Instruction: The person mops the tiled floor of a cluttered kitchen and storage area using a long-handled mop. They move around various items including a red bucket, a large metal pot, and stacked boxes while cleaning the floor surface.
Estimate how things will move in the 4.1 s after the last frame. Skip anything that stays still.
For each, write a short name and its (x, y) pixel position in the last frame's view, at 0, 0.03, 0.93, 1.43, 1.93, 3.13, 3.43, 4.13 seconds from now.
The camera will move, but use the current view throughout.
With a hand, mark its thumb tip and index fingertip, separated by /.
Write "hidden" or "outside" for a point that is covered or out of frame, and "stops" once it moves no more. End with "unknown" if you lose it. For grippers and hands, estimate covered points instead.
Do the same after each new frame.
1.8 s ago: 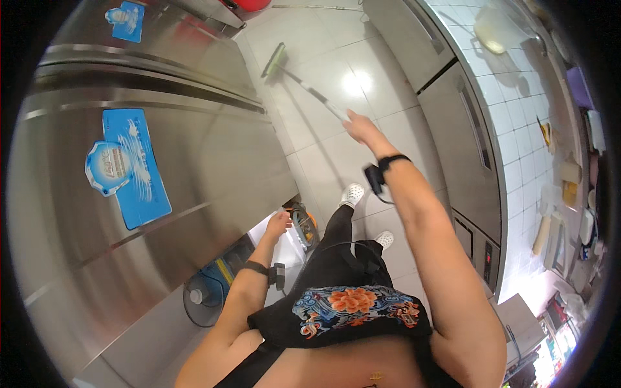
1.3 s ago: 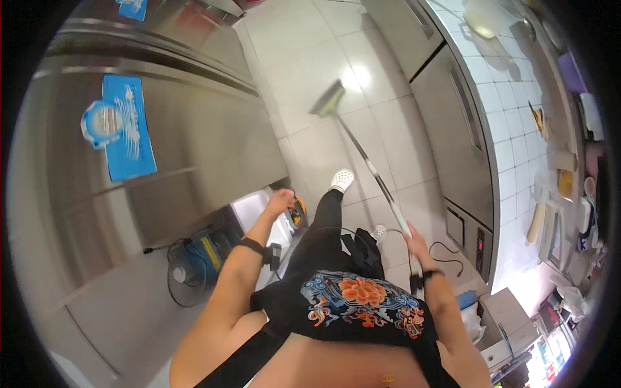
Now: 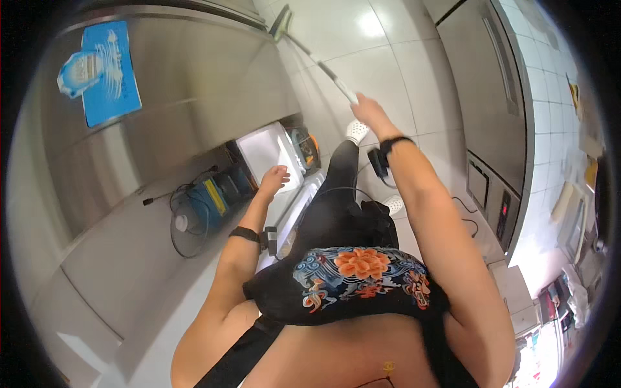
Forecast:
long-handled mop with green head: (327, 71) (331, 81) (431, 252) (437, 262) (410, 162) (445, 185) (425, 235) (415, 276)
left hand: (285, 168)/(287, 169) (287, 173)/(289, 173) (347, 224)/(345, 221) (355, 199)/(356, 194) (331, 131)/(332, 129) (354, 139)/(351, 133) (392, 168)/(387, 162) (430, 232)/(430, 223)
right hand: (351, 105)/(356, 99) (358, 119)/(363, 111) (450, 305)/(457, 297) (434, 331)/(439, 328) (419, 217)/(425, 209) (422, 232)/(423, 230) (386, 285)/(383, 284) (385, 310)/(386, 309)

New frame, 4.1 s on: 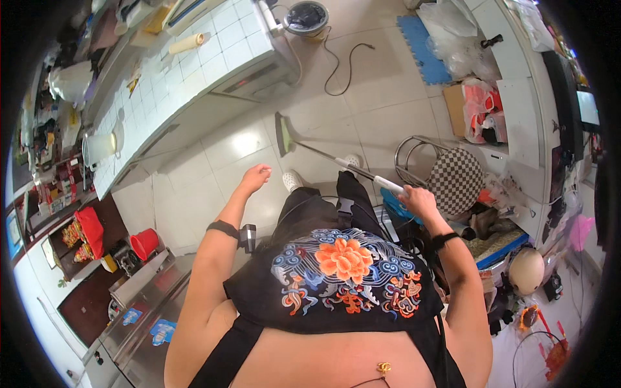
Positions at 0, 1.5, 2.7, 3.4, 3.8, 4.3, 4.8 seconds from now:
long-handled mop with green head: (344, 163) (415, 93) (432, 84) (439, 92) (439, 100) (442, 118) (446, 122)
black power cord: (332, 93) (331, 66) (366, 65) (403, 82) (392, 99) (378, 76) outside
left hand: (268, 172)/(269, 169) (275, 42)/(277, 43) (450, 73)/(461, 78) (473, 106)/(482, 115) (415, 116)/(424, 109) (324, 30)/(315, 32) unknown
right hand: (404, 198)/(410, 192) (472, 146)/(482, 144) (439, 96)/(440, 75) (456, 93)/(462, 89) (458, 107)/(460, 117) (472, 127)/(472, 138) (462, 119)/(466, 128)

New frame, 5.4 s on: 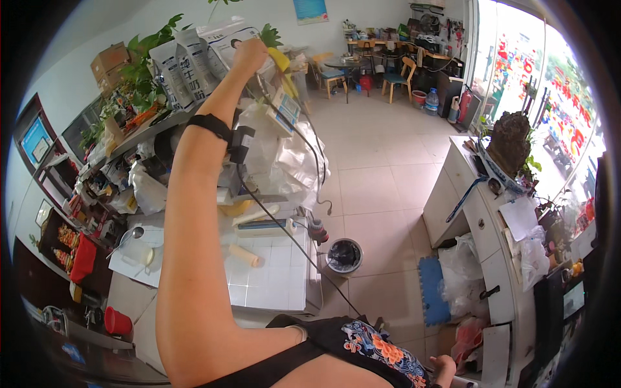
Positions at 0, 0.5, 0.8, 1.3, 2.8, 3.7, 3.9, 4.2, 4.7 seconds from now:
long-handled mop with green head: (425, 368) (418, 365) (410, 362) (390, 384) (393, 278) (387, 299) (391, 261) (401, 233) (433, 249)
black power cord: (296, 131) (297, 131) (287, 146) (281, 149) (294, 154) stops
left hand: (265, 53)/(265, 53) (249, 66)/(251, 65) (248, 69)/(250, 68) (297, 85)/(303, 76) (393, 322)/(397, 324) (392, 302)/(372, 303) (397, 271)/(381, 275) (409, 256)/(405, 262) (327, 285)/(331, 286)
right hand: (439, 359)/(435, 359) (430, 358)/(435, 363) (428, 362)/(433, 367) outside (375, 291)/(373, 295) (380, 295)/(376, 297) (385, 264)/(381, 266) (403, 246)/(399, 249) (463, 260)/(464, 263)

